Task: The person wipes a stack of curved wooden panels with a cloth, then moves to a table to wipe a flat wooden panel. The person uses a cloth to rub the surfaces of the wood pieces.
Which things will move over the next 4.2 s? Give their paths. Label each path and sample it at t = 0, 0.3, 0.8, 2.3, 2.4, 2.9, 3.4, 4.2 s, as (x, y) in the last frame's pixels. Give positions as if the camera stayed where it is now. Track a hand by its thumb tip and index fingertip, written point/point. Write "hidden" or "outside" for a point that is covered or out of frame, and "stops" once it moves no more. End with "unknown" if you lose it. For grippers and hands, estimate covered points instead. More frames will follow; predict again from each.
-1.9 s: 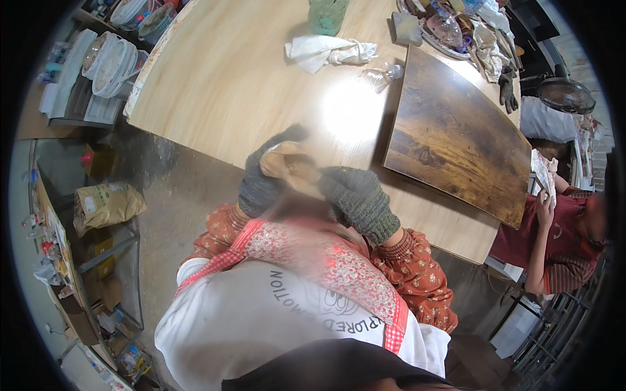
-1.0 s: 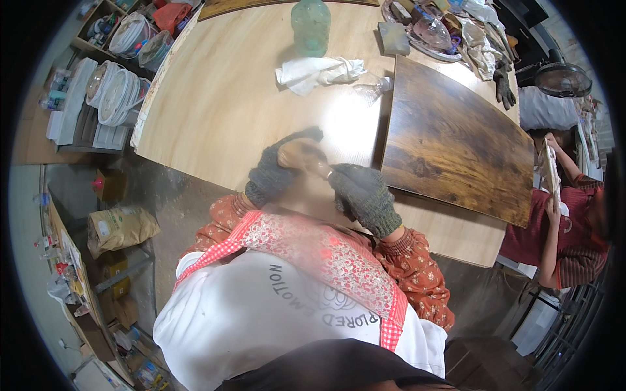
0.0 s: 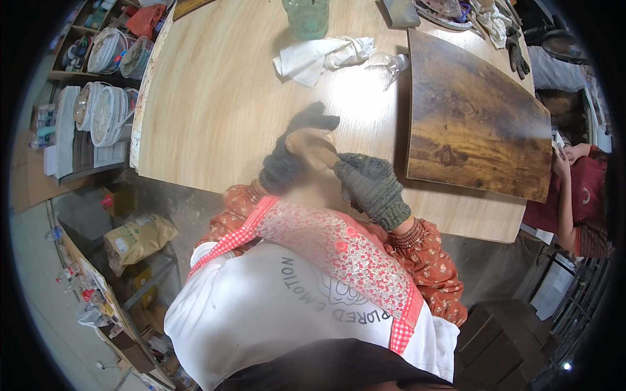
plastic bag of tan putty: (308, 147) (312, 145) (318, 142) (319, 132) (322, 135) (321, 141) (325, 145) (326, 137)
flat wooden stick: (326, 155) (327, 157) (332, 151) (342, 150) (345, 153) (344, 153) (343, 153) (348, 148)
left hand: (314, 137)/(323, 110) (324, 137)/(306, 100) (319, 143)/(310, 115) (299, 142)/(293, 116) (300, 143)/(296, 117) (303, 146)/(307, 128) (308, 150)/(314, 122) (387, 83)/(407, 75)
right hand: (337, 174)/(334, 164) (337, 184)/(335, 167) (346, 175)/(336, 158) (355, 176)/(346, 156) (357, 177)/(347, 153) (350, 165)/(342, 160) (352, 171)/(346, 155) (357, 159)/(350, 151)

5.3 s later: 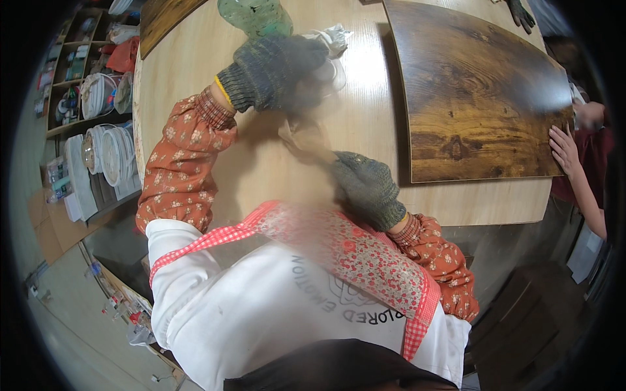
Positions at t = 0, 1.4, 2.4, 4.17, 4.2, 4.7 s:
flat wooden stick: (324, 153) hidden (338, 96) (336, 101) (327, 103) (326, 112)
clear cut-off plastic bottle top: (331, 76) (332, 91) (336, 87) stops
left hand: (318, 97)/(327, 55) (316, 113)/(335, 76) (326, 110)/(347, 67) (267, 124)/(260, 94) (268, 128)/(261, 99) (282, 132)/(276, 120)
right hand: (336, 177)/(328, 161) (354, 113)/(357, 103) (345, 111)/(349, 102) (352, 121)/(351, 106) (344, 123)/(343, 109) (318, 131)/(323, 135)

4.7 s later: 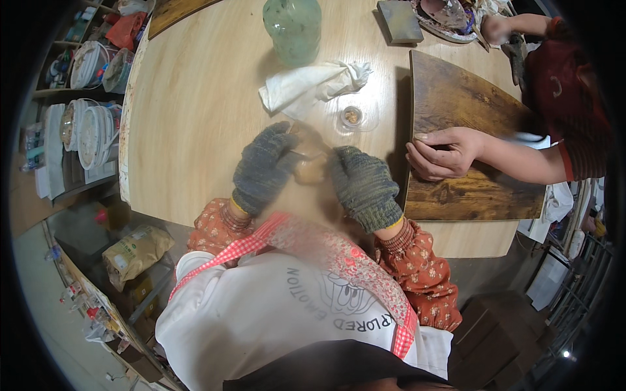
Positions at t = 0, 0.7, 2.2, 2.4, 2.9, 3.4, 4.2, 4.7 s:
plastic bag of tan putty: (308, 156) (325, 154) (337, 159) (353, 152) (354, 142) (348, 148) (341, 143) (343, 142)
flat wooden stick: (349, 145) (344, 154) (349, 151) (357, 144) (377, 137) (349, 144) (341, 140) hidden
left hand: (294, 152)/(291, 140) (309, 156)/(306, 144) (321, 144)/(323, 130) (324, 133)/(324, 119) (319, 133)/(320, 110) (314, 140)/(323, 110) (311, 146)/(311, 106) (304, 139)/(311, 103)
right hand: (336, 159)/(338, 163) (351, 176)/(348, 167) (355, 176)/(346, 166) (367, 163)/(357, 157) (382, 158)/(373, 152) (366, 167)/(363, 146) (359, 176)/(354, 140) (343, 181)/(352, 163)

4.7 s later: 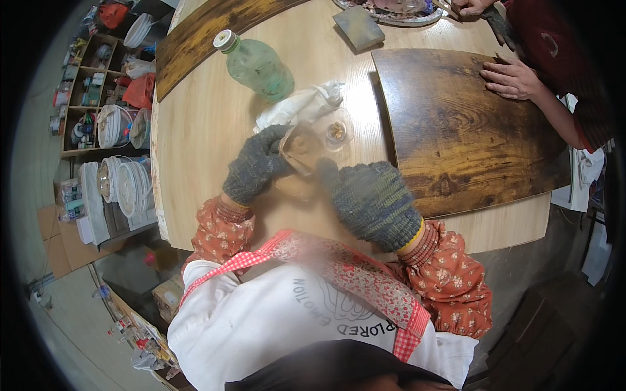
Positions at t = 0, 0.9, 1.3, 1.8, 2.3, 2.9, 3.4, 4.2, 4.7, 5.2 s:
plastic bag of tan putty: (300, 159) (302, 162) (297, 166) (298, 161) (298, 161) (298, 159) (299, 174) (301, 177) (302, 183) (290, 193)
flat wooden stick: hidden hidden (319, 152) hidden hidden (351, 148) hidden hidden hidden hidden
left hand: (295, 164)/(297, 130) (299, 165)/(301, 134) (294, 164)/(297, 138) (298, 163)/(301, 132) (299, 166)/(301, 132) (293, 169)/(297, 133) (297, 177)/(294, 149) (308, 182)/(301, 149) (314, 183)/(309, 159) (308, 204)/(306, 186)
right hand: (328, 195)/(332, 176) (338, 195)/(335, 173) (349, 192)/(344, 163) (357, 187)/(356, 161) (354, 189)/(350, 167) (368, 186)/(366, 156) (341, 199)/(333, 178) (328, 201)/(326, 193) (327, 208)/(322, 198) (327, 221)/(308, 196)

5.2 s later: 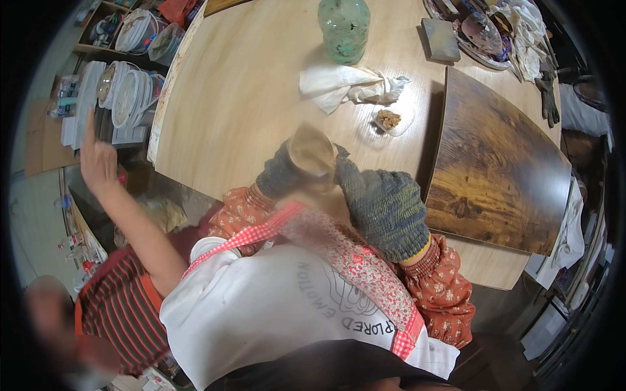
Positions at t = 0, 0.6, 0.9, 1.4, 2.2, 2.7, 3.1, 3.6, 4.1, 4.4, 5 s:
plastic bag of tan putty: (312, 156) (309, 164) (313, 165) (319, 159) (327, 155) (325, 152) (326, 146) (339, 127) (346, 99) stops
flat wooden stick: hidden hidden hidden hidden (343, 158) (352, 151) (358, 147) (367, 142) (388, 141) stops
left hand: (326, 174)/(331, 155) (322, 179)/(331, 160) (332, 181)/(340, 167) (330, 181)/(333, 176) (333, 168)/(341, 147) (331, 181)/(348, 148) (327, 183)/(345, 147) (335, 145)/(339, 133) (322, 120)/(351, 119) (326, 116)/(352, 114) (315, 113)/(343, 111)
right hand: (353, 197)/(345, 166) (339, 198)/(334, 180) (338, 201)/(345, 188) (323, 208)/(354, 175) (370, 198)/(357, 166) (362, 210)/(351, 160) (366, 197)/(359, 163) (376, 179)/(378, 152) (394, 170)/(402, 146) (385, 174)/(389, 152) (387, 172)/(390, 161)

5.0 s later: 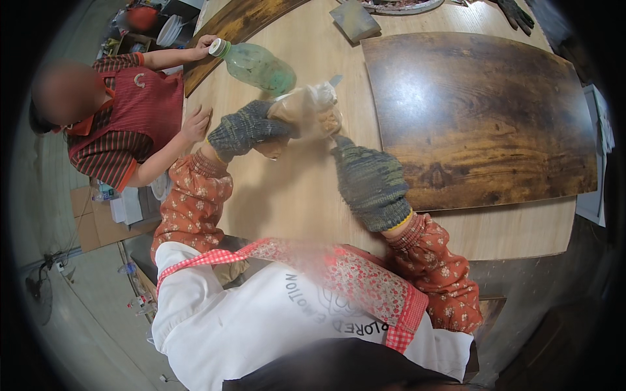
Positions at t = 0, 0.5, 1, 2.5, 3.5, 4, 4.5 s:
plastic bag of tan putty: (290, 118) (288, 124) (285, 127) (266, 125) (345, 5) (317, 23) (274, 58)
flat wooden stick: (328, 135) (328, 136) (325, 137) (338, 147) (342, 132) (337, 134) (350, 121)
left hand: (270, 141)/(291, 129) (274, 148)/(295, 135) (270, 150)/(294, 137) (256, 138)/(274, 124) outside outside (330, 146)/(289, 106)
right hand: (339, 163)/(341, 152) (344, 166)/(344, 148) (340, 170)/(338, 146) (347, 171)/(346, 156) (353, 163)/(358, 152) (348, 158)/(350, 146) (363, 149)/(365, 136)

